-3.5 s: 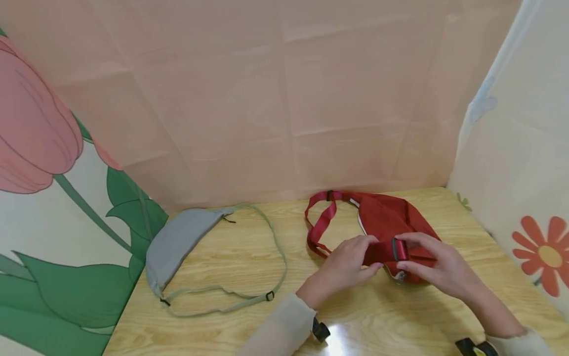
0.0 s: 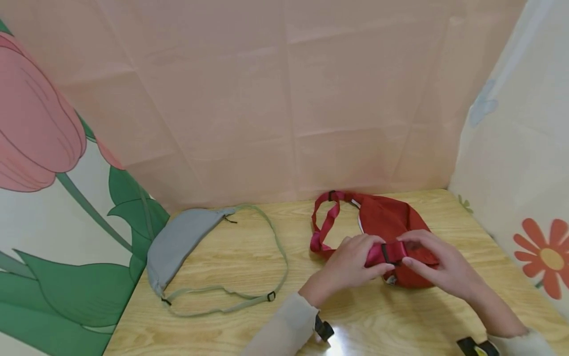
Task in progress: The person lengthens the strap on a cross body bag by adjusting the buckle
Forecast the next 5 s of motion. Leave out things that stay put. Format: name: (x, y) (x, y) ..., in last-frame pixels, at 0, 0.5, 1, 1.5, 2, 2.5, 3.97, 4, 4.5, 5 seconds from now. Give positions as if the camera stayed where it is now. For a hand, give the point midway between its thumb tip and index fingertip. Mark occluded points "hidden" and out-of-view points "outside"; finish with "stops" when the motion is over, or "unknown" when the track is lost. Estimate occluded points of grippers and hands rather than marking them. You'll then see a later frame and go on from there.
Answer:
right hand: (411, 253) (407, 258) (415, 259) (407, 260) (409, 262) (423, 259) (409, 264) (409, 264) (419, 258) (416, 259)

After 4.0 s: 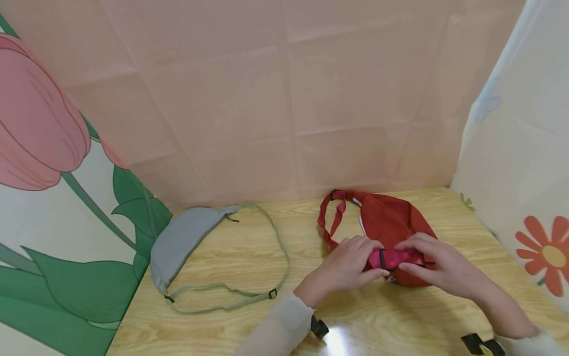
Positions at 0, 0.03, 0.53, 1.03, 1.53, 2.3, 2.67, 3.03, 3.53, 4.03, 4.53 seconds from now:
right hand: (409, 261) (410, 261) (419, 256) (417, 257) (411, 267) (423, 262) (415, 266) (409, 267) (418, 265) stops

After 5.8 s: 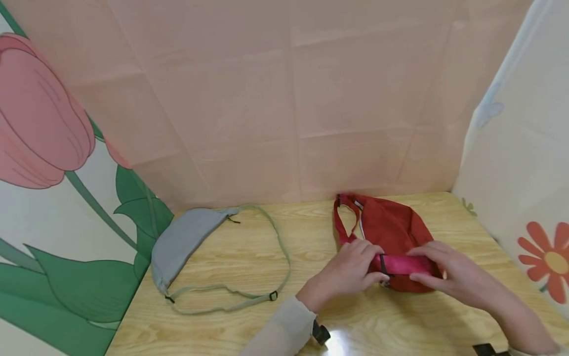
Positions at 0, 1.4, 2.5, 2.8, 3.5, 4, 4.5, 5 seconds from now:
left hand: (396, 267) (393, 265) (383, 270) (380, 263) (374, 254) (370, 254) (365, 263) (361, 262)
right hand: (419, 269) (415, 269) (418, 273) (423, 262) (423, 259) (419, 265) (421, 270) (431, 264)

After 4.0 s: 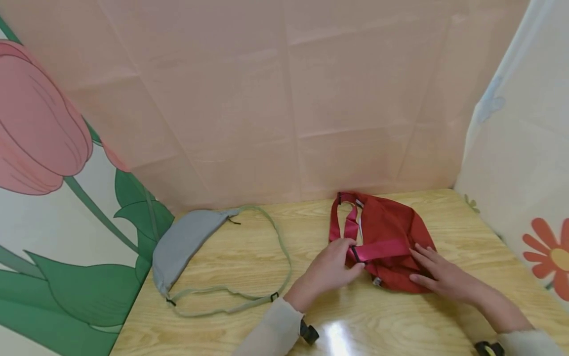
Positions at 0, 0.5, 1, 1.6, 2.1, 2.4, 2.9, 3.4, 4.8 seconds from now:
red cross body bag: (391, 226) (394, 227) (400, 228) (406, 228) (416, 228) (410, 227) (412, 226) stops
left hand: (371, 254) (366, 263) (362, 263) (357, 260) (352, 255) (355, 252) stops
right hand: (422, 264) (424, 269) (433, 263) (441, 261) (450, 259) (442, 257) (409, 264) (398, 267) (415, 266)

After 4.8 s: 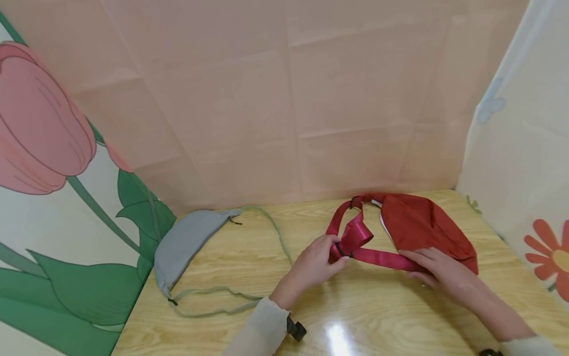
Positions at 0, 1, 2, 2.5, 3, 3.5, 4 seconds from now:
right hand: (416, 266) (428, 265) (434, 264) (424, 266) (405, 269) (400, 270) (405, 268)

